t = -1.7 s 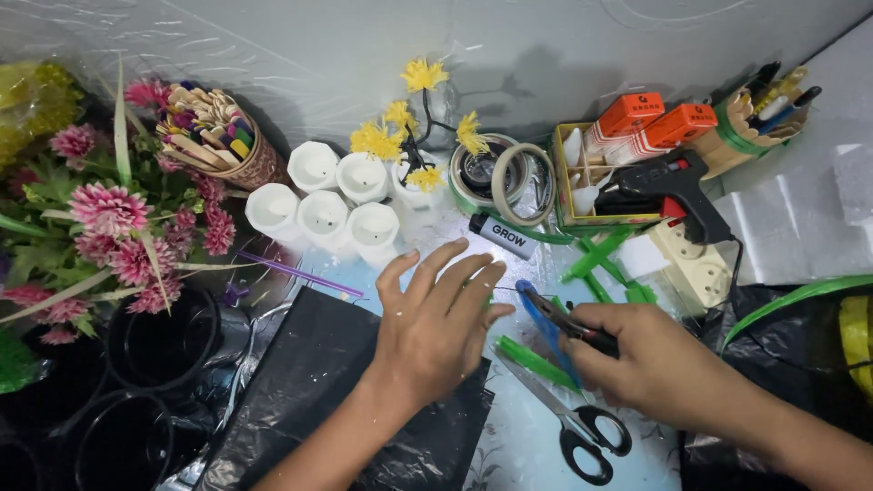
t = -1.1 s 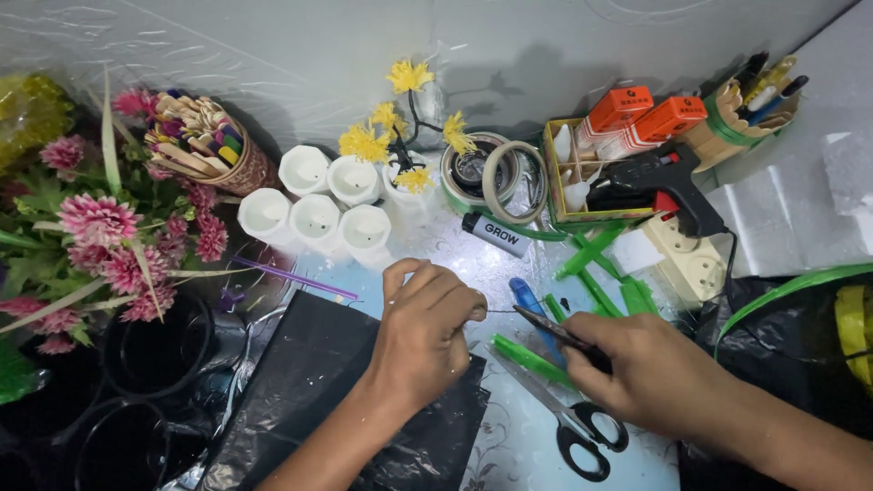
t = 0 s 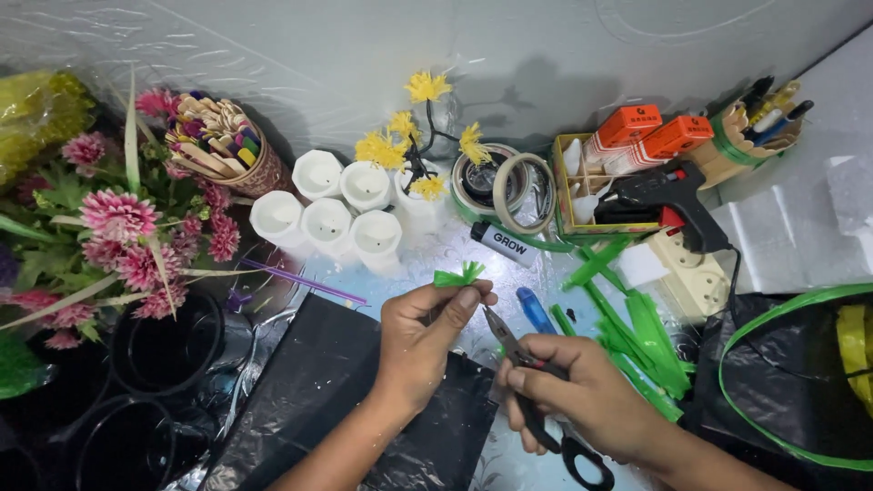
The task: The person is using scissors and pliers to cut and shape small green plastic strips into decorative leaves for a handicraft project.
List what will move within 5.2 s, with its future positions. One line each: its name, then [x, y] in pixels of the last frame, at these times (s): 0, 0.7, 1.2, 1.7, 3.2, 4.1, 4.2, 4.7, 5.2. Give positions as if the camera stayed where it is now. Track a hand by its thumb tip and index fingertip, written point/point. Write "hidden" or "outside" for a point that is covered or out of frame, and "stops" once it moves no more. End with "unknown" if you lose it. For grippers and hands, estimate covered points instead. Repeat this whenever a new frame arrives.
black-handled scissors: [573, 454] [573, 454] [573, 454] [586, 427] [635, 410] [559, 380] [557, 378] [551, 371] [543, 357]
red and black pliers: [518, 356] [505, 375] [500, 365] stops
green plastic leaf on wire stem: [460, 277] [440, 247] [445, 248] [447, 250] [444, 250] [465, 264] [468, 265] [475, 270] [491, 287]
left hand: [474, 296]/[485, 285] [441, 269]/[449, 270] [444, 271]/[452, 272] [444, 274]/[453, 267] [439, 270]/[457, 271] [458, 283]/[472, 285] [460, 285]/[472, 287] [464, 292]/[473, 287] [483, 307]/[490, 301]
right hand: [507, 377]/[506, 390] [502, 393]/[521, 402] [582, 352]/[573, 344] [577, 397]/[586, 397] [653, 439]/[634, 400] [584, 408]/[539, 377] [577, 405]/[537, 374] [567, 397]/[534, 366] [557, 375]/[520, 348]

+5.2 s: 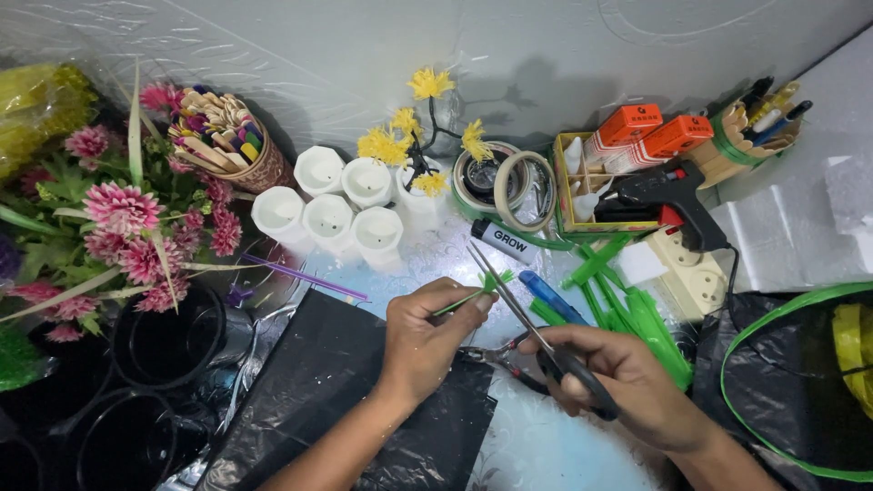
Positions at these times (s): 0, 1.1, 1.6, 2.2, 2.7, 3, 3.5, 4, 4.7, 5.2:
black-handled scissors: [547, 349] [546, 352] [541, 348] [575, 338] [561, 407] [564, 420] [577, 413] stops
green plastic leaf on wire stem: [494, 282] [499, 287] [500, 289] [451, 258] [434, 243] [444, 244] [461, 262] [464, 266] [467, 262] [474, 264]
blue utility knife: [554, 301] [554, 301] [554, 301] [554, 301] [554, 301] [554, 301] [562, 315] [559, 307] [597, 268] [576, 264]
left hand: [485, 302]/[492, 296] [491, 305]/[498, 303] [494, 310]/[501, 303] [453, 275]/[467, 283] [432, 263]/[442, 259] [440, 266]/[446, 261] [454, 278]/[459, 275] [456, 280]/[462, 282] [459, 279]/[465, 275] [466, 282]/[470, 278]
right hand: [558, 369]/[521, 343] [556, 374]/[520, 346] [551, 373]/[521, 343] [640, 362]/[556, 340] [565, 440]/[526, 383] [596, 443]/[546, 414] [595, 349]/[593, 325] [585, 330]/[591, 312] [599, 311]/[597, 298] [551, 312]/[548, 302]

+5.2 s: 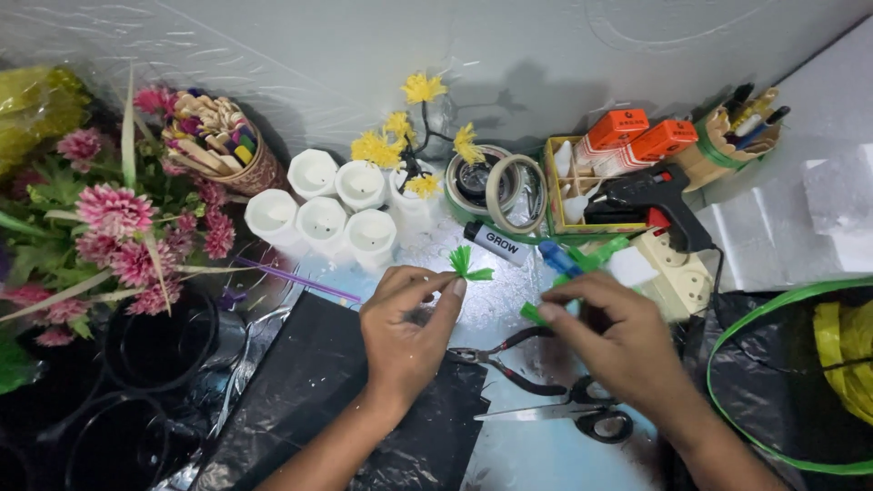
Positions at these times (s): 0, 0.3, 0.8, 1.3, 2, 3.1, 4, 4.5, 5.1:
black-handled scissors: [570, 412] [570, 412] [570, 412] [570, 412] [576, 405] [547, 366] [549, 362] [546, 363] [549, 357]
green plastic leaf on wire stem: [467, 266] [475, 273] [476, 281] [440, 258] [423, 247] [462, 276] stops
blue utility knife: [562, 262] [584, 282] stops
left hand: [459, 284]/[463, 280] [467, 290]/[468, 285] [468, 296]/[472, 293] [433, 274]/[436, 272] [419, 265]/[418, 257] [449, 290]/[450, 286] stops
right hand: [542, 313]/[539, 303] [508, 309]/[504, 311] [523, 293]/[525, 302] [544, 391]/[517, 341] [627, 424]/[570, 393] [569, 390]/[521, 383] [551, 379]/[519, 367] [564, 382]/[518, 373] [560, 369]/[521, 369]

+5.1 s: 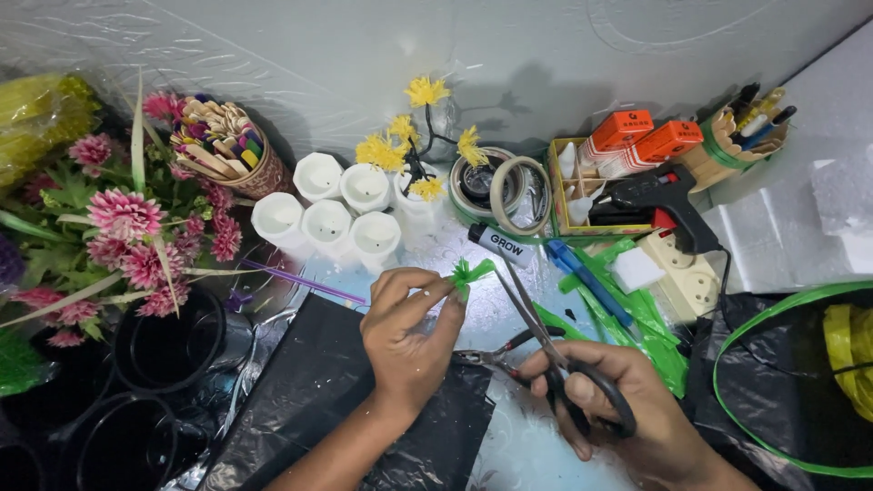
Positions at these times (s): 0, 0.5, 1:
right hand: [564, 370]/[525, 370] [547, 375]/[519, 364] [562, 365]/[523, 369]

